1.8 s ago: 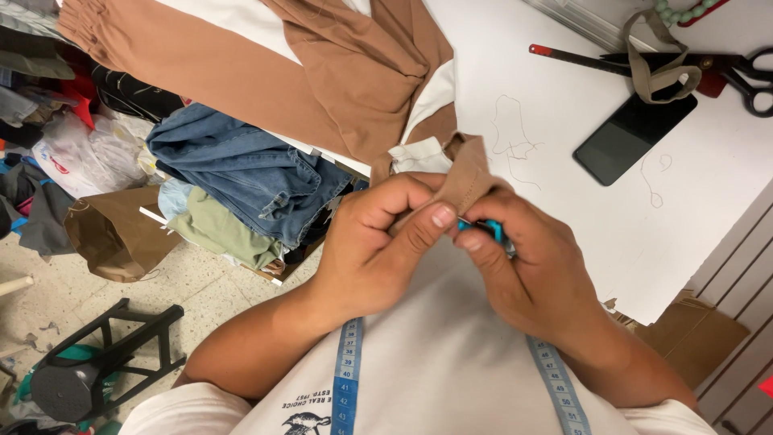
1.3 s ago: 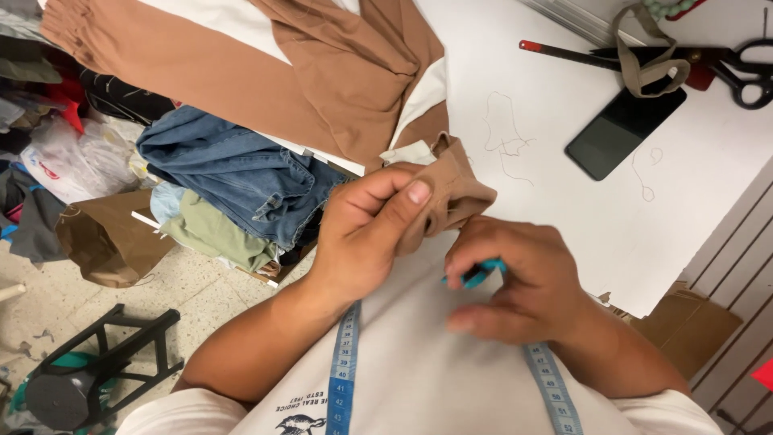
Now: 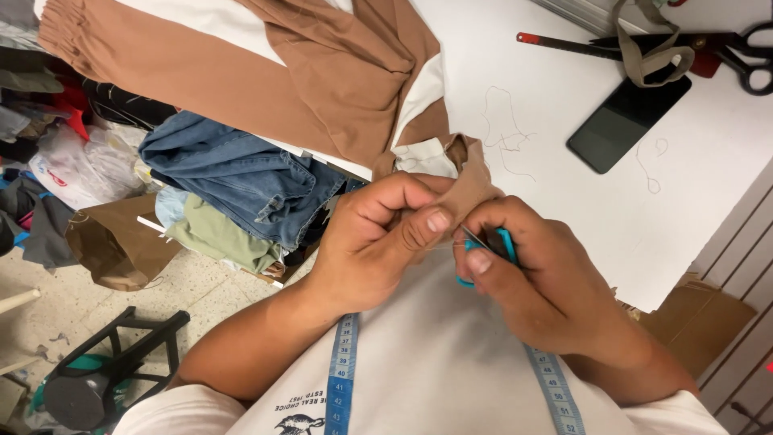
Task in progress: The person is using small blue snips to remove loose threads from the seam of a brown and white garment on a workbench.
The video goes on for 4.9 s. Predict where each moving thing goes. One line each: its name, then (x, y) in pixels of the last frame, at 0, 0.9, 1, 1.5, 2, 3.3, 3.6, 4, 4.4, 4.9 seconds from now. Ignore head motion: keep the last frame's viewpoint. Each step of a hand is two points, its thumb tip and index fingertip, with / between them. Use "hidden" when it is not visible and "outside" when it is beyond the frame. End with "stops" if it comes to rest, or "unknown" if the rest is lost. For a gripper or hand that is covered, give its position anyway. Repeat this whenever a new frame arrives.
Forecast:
brown and white pants: (320, 79) (323, 79) (324, 79) (330, 77) (334, 78) (331, 79) (331, 80) (327, 79) (332, 78) (331, 91)
small blue thread snips: (493, 248) (495, 237) (495, 234) (485, 252) (495, 245) (539, 244) (512, 236) (552, 155) (497, 245) (482, 242)
left hand: (441, 216)/(440, 221) (438, 210)/(440, 222) (447, 217)/(445, 230) (432, 201)/(441, 207) (432, 205)/(448, 214) (440, 207)/(450, 204) (451, 218)/(459, 199) (436, 193)/(442, 198) (442, 200)/(446, 206) (434, 201)/(450, 194)
right hand: (475, 248)/(470, 250) (466, 233)/(468, 224) (473, 230)/(472, 230) (464, 258)/(453, 248) (475, 241)/(475, 241) (488, 252)/(505, 235) (463, 221)/(480, 223) (542, 128)/(547, 143) (478, 244)/(463, 233) (458, 240)/(462, 240)

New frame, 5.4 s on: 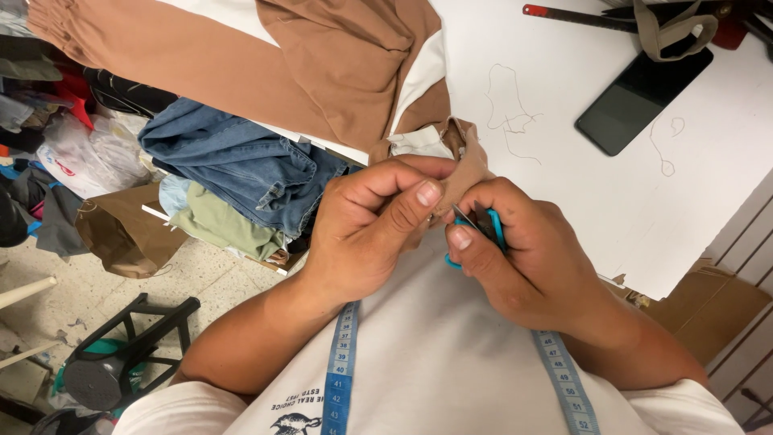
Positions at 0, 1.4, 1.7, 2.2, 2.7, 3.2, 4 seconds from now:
small blue thread snips: (483, 228) (517, 258) (516, 227) (515, 234) (693, 102) (555, 214) (553, 166)
left hand: (429, 187)/(440, 202) (422, 172)/(427, 193) (453, 194)/(439, 212) (465, 209)/(454, 218) (442, 193)/(435, 215) (426, 183)/(441, 191) (459, 231)/(469, 198)
right hand: (459, 228)/(463, 226) (464, 265)/(480, 256) (455, 217)/(482, 211) (473, 215)/(490, 227) (653, 71)/(665, 83) (496, 263)/(512, 204) (494, 192)/(513, 158)

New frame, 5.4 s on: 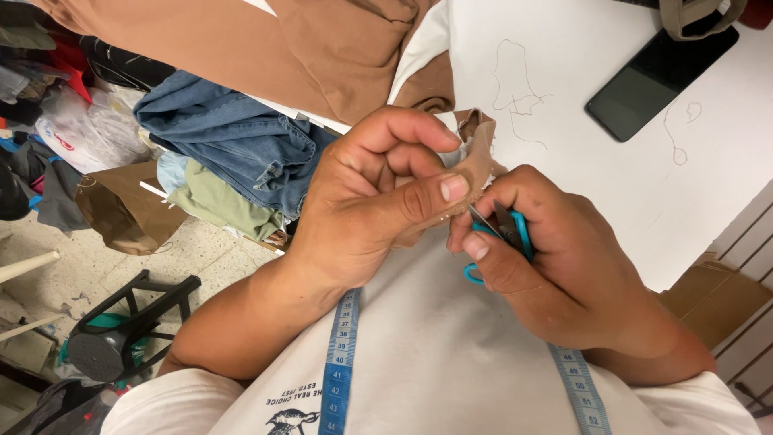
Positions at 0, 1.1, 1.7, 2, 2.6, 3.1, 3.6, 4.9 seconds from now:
brown and white pants: (332, 54) (332, 62) (337, 61) (334, 61) (341, 55) (344, 53) (336, 50) outside
small blue thread snips: (502, 239) (509, 249) (510, 252) (507, 250) (508, 243) (523, 244) (542, 235) (625, 125)
left hand: (459, 183)/(447, 148) (458, 201)/(446, 176) (460, 212)/(443, 193) (459, 215)/(440, 199) (461, 208)/(440, 192) (467, 204)/(444, 191) (479, 208)/(459, 199) (439, 174)/(431, 159)
right hand: (474, 237)/(485, 223) (488, 242)/(492, 236) (481, 255)/(485, 248) (477, 252)/(488, 242) (479, 245)/(488, 230) (489, 242)/(487, 227) (476, 210)/(494, 215) (653, 51)/(642, 81)

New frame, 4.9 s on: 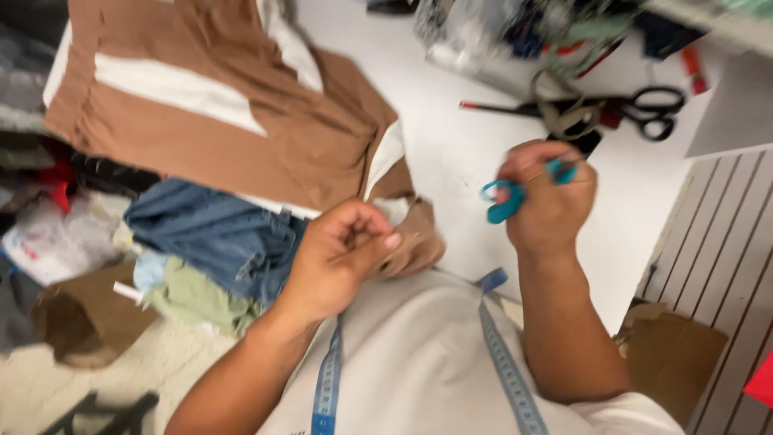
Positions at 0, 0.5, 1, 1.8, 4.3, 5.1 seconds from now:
brown and white pants: (260, 121) (287, 130) (251, 119) (260, 142) (271, 136) (257, 145)
small blue thread snips: (517, 193) (532, 181) (501, 273) (498, 207) (492, 113) (492, 113)
long white thread: hidden hidden hidden (349, 228) (408, 259) hidden
left hand: (396, 238)/(389, 228) (389, 234)/(392, 210) (285, 187)/(297, 179) (334, 239)/(315, 223) (389, 207)/(371, 209) (324, 205)/(341, 218)
right hand: (519, 148)/(519, 166) (560, 151)/(554, 155) (481, 316)/(489, 303) (456, 229)/(445, 203) (409, 286)/(423, 263) unknown

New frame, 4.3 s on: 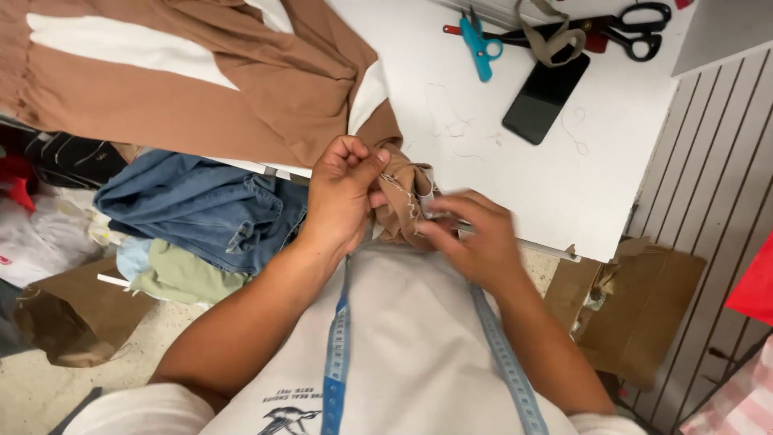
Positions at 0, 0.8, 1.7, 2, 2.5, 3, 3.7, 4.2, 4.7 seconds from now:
brown and white pants: (248, 82) (233, 97) (233, 99) (233, 82) (210, 67) (192, 78) (157, 76) (169, 78) (205, 88)
long white thread: (408, 205) hidden (608, 197) (615, 262) (552, 245) hidden hidden hidden hidden
long white thread: hidden hidden hidden hidden hidden (353, 177) (312, 187) (512, 185) (415, 294)
left hand: (384, 152)/(365, 156) (314, 158)/(333, 170) (350, 191)/(353, 185) (307, 139)/(319, 136) (322, 74)/(338, 73) (284, 147)/(298, 172) (303, 182)/(320, 199) (248, 157)/(278, 156) (207, 142)/(220, 138)

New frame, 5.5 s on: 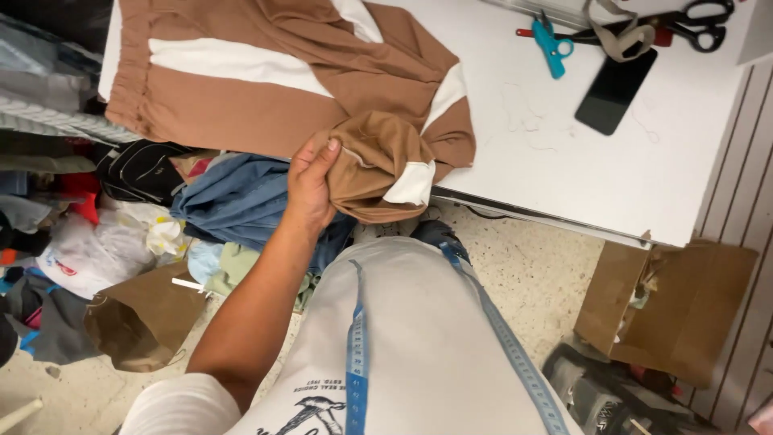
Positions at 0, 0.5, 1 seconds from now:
left hand: (337, 142)/(342, 131) (488, 280)/(506, 266) (258, 117)/(238, 93)

